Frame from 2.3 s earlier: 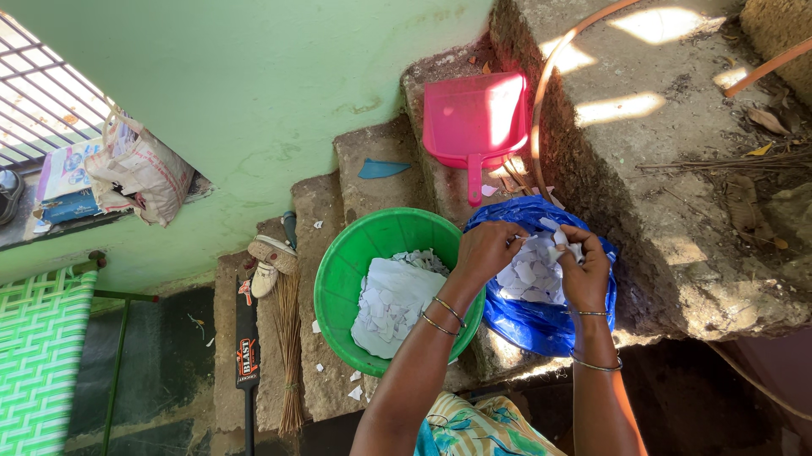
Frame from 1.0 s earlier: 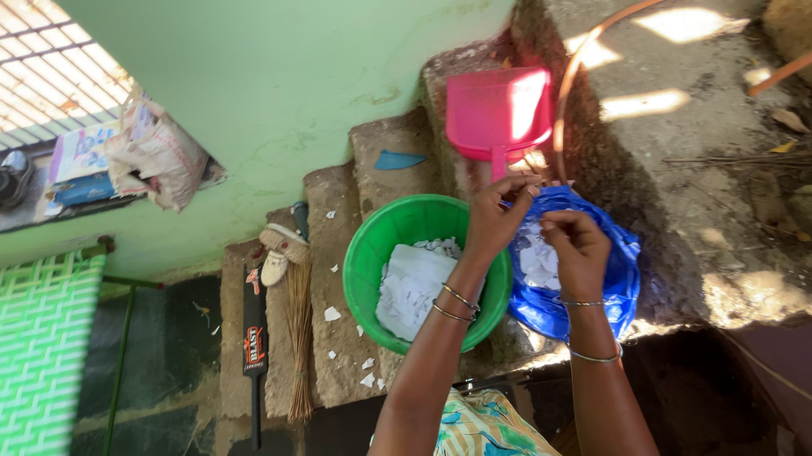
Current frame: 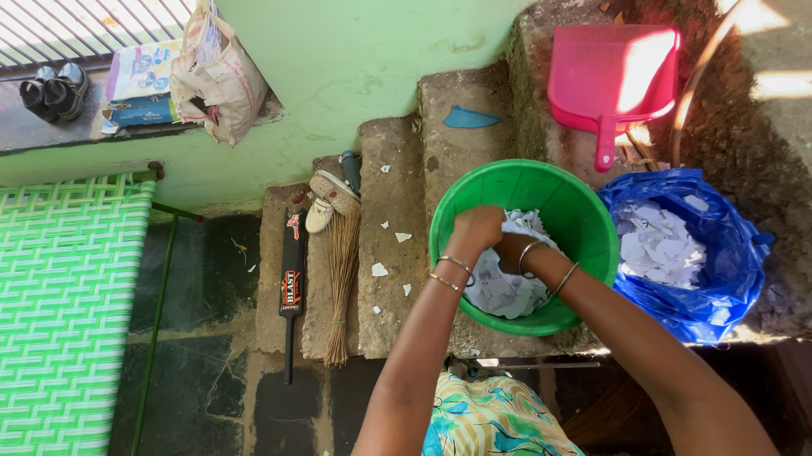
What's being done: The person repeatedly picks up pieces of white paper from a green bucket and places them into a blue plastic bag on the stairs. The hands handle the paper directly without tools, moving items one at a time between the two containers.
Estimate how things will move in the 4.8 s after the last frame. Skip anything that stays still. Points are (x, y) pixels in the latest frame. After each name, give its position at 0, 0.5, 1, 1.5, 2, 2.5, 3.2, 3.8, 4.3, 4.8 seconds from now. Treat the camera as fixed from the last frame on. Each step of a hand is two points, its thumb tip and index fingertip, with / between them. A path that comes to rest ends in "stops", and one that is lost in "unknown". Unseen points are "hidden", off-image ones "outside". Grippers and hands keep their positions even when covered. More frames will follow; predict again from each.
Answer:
large white paper sheet: (505, 276) (525, 252) (526, 253) (526, 252) (503, 288) (515, 259) stops
handful of torn white paper: hidden hidden hidden hidden hidden (572, 236) (749, 234) (758, 227) (762, 224) (762, 219)
left hand: (493, 230)/(503, 221) (490, 232)/(493, 232) (489, 235)/(492, 236) (489, 237)/(492, 237) (496, 241)/(501, 236) (543, 184)/(557, 173) (743, 207)/(743, 190) (742, 216)/(715, 215) (731, 210)/(710, 211) (726, 214)/(729, 197)
right hand: (505, 266)/(495, 254) (475, 289)/(461, 265) (494, 315)/(486, 281) (502, 315)/(484, 300) (504, 276)/(495, 255) (566, 235)/(567, 221) (739, 228)/(746, 224) (755, 222)/(759, 215) stops

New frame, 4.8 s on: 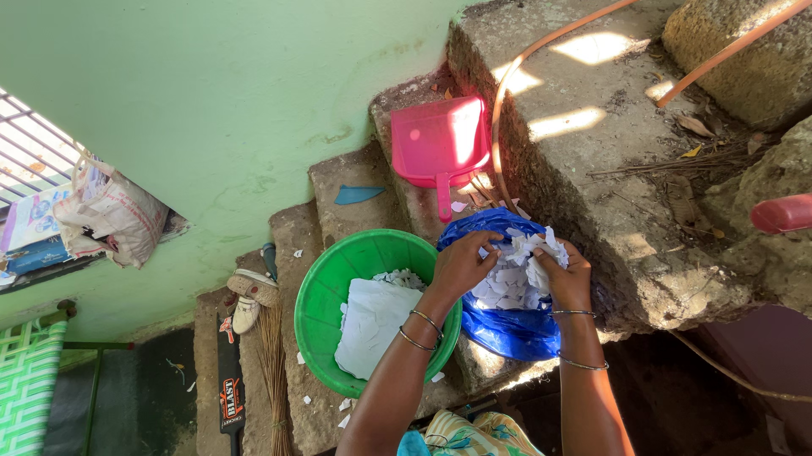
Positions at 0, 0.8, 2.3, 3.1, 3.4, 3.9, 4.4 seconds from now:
handful of torn white paper: (534, 248) (535, 246) (532, 252) (530, 248) (532, 249) (519, 255) (537, 253)
left hand: (500, 254)/(501, 238) (496, 254)/(497, 245) (520, 275)/(508, 257) (499, 260)/(500, 246) (498, 255)/(497, 248) (500, 259)/(501, 247) (493, 251)/(493, 246)
right hand: (536, 250)/(539, 238) (528, 247)/(530, 240) (534, 243)/(531, 236) (522, 254)/(526, 234) (523, 253)/(526, 235) (515, 260)/(516, 238) (529, 252)/(530, 236)

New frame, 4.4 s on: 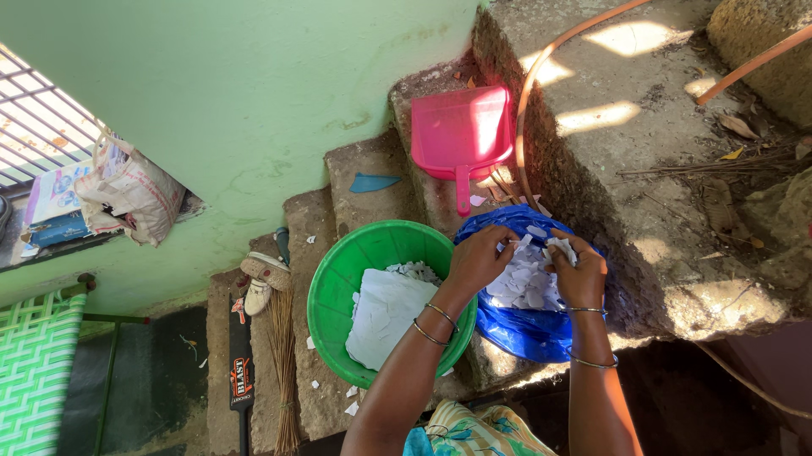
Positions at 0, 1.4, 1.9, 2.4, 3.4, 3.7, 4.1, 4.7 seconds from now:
handful of torn white paper: (560, 250) (553, 251) (543, 248) (551, 250) hidden hidden hidden hidden
left hand: (515, 246)/(514, 240) (520, 249)/(519, 243) (528, 257)/(529, 236) (522, 258)/(529, 226) (494, 254)/(508, 242) (488, 252)/(510, 242) (487, 248)/(506, 230) (485, 251)/(508, 220)
right hand: (551, 248)/(553, 232) (551, 256)/(544, 231) (541, 255)/(541, 236) (542, 258)/(544, 228) (525, 295)/(512, 290) (532, 284)/(513, 266) (530, 277)/(511, 266) (521, 278)/(502, 265)

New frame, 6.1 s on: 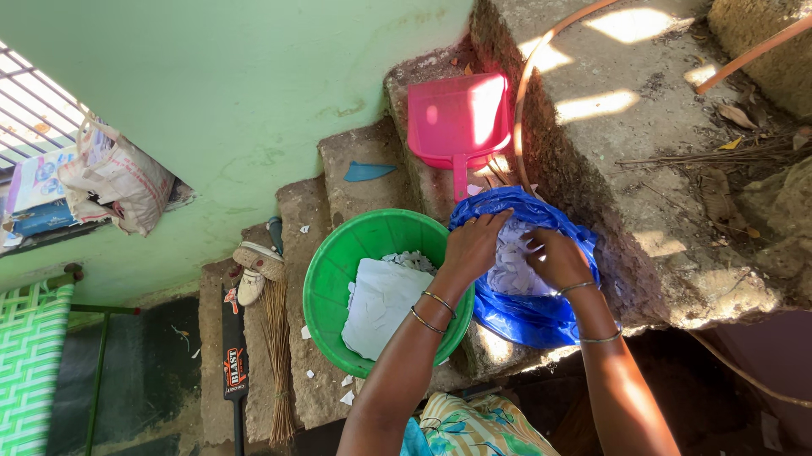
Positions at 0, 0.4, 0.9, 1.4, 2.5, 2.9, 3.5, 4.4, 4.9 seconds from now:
large white paper sheet: (382, 305) (382, 305) (382, 305) (393, 321) (410, 290) (405, 292) (405, 292) (389, 302) (389, 302)
handful of torn white paper: hidden hidden hidden hidden hidden hidden hidden (442, 266) (541, 238)
left hand: (489, 239)/(509, 208) (496, 244)/(509, 211) (492, 226)/(498, 212) (374, 277)/(375, 274) (382, 284)/(385, 284) (381, 285)/(384, 286) (380, 286)/(384, 287) (416, 239)/(431, 234) (525, 234)/(529, 222)
right hand: (519, 261)/(520, 237) (519, 302)/(521, 238) (500, 239)/(502, 217) (396, 301)/(391, 284) (392, 351)/(389, 328) (402, 354)/(404, 335) (403, 346)/(391, 332) (438, 274)/(439, 260) (538, 242)/(539, 236)

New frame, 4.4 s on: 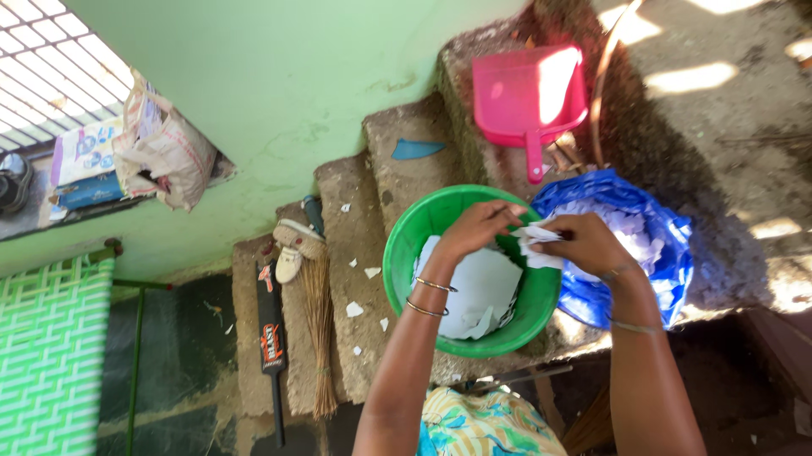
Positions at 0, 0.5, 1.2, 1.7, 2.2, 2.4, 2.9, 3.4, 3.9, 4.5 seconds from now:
handful of torn white paper: (539, 243) (646, 215) (659, 221) (664, 224) (657, 224) (660, 218) (670, 219) (659, 217) stops
left hand: (514, 214)/(524, 210) (635, 210)/(636, 198) (641, 207)/(638, 199) (651, 211)/(654, 190) (655, 219)/(650, 209) (651, 213)/(642, 208) (646, 217)/(655, 192) (653, 230)/(630, 228) (642, 214)/(632, 213) (642, 218)/(636, 214)
right hand: (537, 251)/(534, 237) (639, 220)/(638, 213) (656, 222)/(652, 221) (655, 226)/(654, 217) (642, 228)/(644, 218) (650, 225)/(652, 215) (662, 220)/(667, 203) (660, 215)/(656, 211) stops

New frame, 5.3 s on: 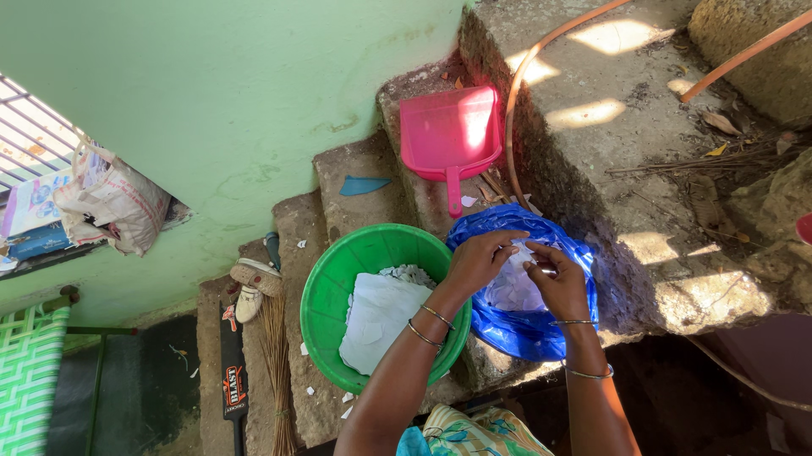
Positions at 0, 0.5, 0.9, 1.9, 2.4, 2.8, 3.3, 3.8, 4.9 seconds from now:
handful of torn white paper: hidden hidden hidden (507, 255) (519, 252) (543, 243) (392, 287) (371, 300) (378, 299)
left hand: (515, 249)/(524, 233) (510, 249)/(520, 226) (497, 253)/(512, 241) (487, 248)/(502, 233) (489, 250)/(500, 231) (476, 233)/(492, 214) (360, 267)/(370, 260) (342, 299)/(343, 293) (356, 313)/(349, 313)
right hand: (526, 266)/(529, 245) (537, 260)/(536, 242) (498, 298)/(506, 240) (529, 261)/(516, 235) (536, 259)/(521, 237) (532, 243)/(533, 231) (392, 286)/(393, 275) (386, 303)/(384, 288) (375, 294)/(382, 290)

